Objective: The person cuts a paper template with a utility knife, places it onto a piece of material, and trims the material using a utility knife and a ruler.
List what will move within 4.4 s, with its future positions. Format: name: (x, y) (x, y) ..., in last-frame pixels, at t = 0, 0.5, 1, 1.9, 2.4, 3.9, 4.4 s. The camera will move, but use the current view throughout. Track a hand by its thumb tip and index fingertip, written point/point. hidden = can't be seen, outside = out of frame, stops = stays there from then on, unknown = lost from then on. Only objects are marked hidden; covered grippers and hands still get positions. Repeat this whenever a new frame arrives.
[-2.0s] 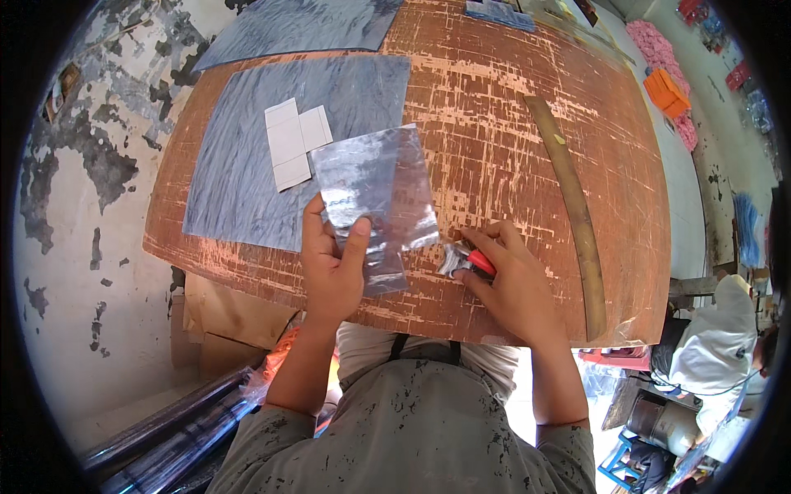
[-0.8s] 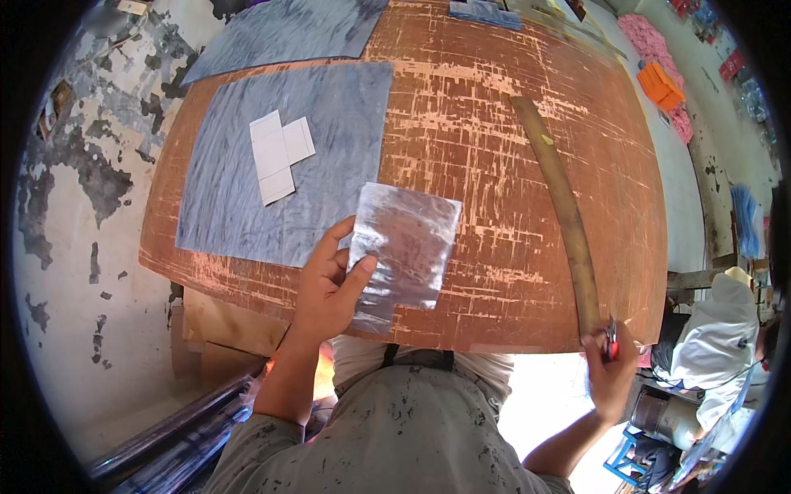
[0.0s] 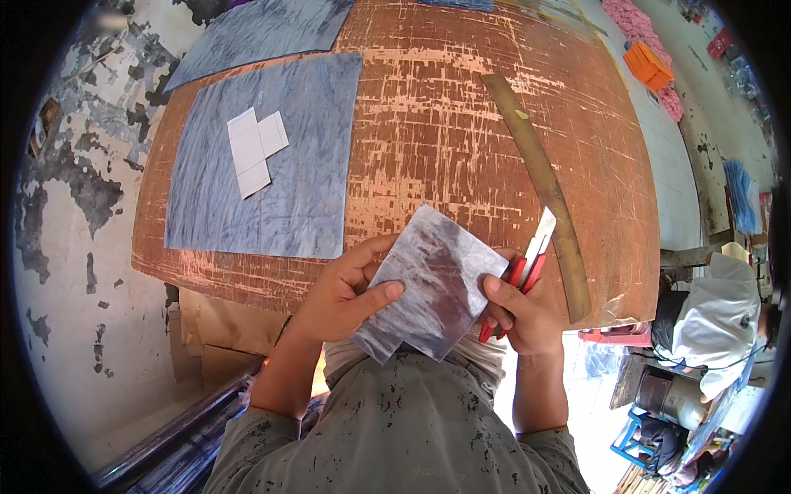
clear plastic cutout: (428, 283) (428, 281) (424, 284) (407, 210) (417, 214) (443, 202) (443, 202)
red utility knife: (524, 270) (516, 295) (513, 272) (587, 275) (613, 283) (534, 337) (537, 339)
long brass-colored ruler: (545, 189) (545, 189) (545, 189) (544, 183) (548, 199) (437, 233) (435, 231)
left hand: (398, 284)/(403, 235) (401, 291)/(404, 241) (395, 289)/(400, 239) (409, 258)/(417, 216) (429, 262)/(425, 218) (450, 272)/(429, 207) (449, 276)/(427, 209)
right hand: (484, 277)/(476, 259) (474, 282)/(479, 253) (484, 271)/(468, 260) (562, 279)/(584, 248) (577, 294)/(588, 285) (502, 337)/(525, 291) (502, 337)/(525, 293)

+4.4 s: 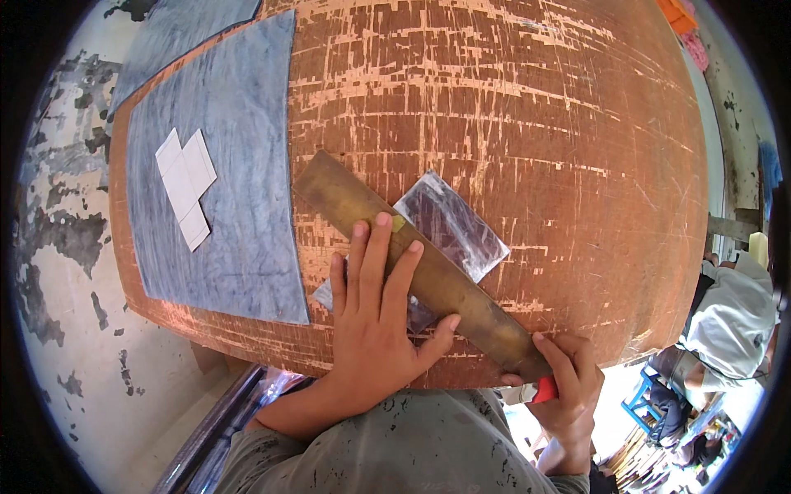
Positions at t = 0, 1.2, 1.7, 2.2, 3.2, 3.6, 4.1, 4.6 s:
red utility knife: (544, 390) (548, 390) (549, 388) (549, 388) (496, 300) (494, 299) (491, 298) (514, 321)
long brass-colored ruler: (426, 269) (419, 269) (419, 271) (421, 268) (407, 255) stops
right hand: (507, 378)/(539, 336) (504, 387)/(541, 342) (505, 388)/(542, 343) (504, 385)/(543, 343) (488, 313)/(507, 310) (488, 314)/(507, 312) (490, 312)/(508, 305) (512, 335)/(532, 335)

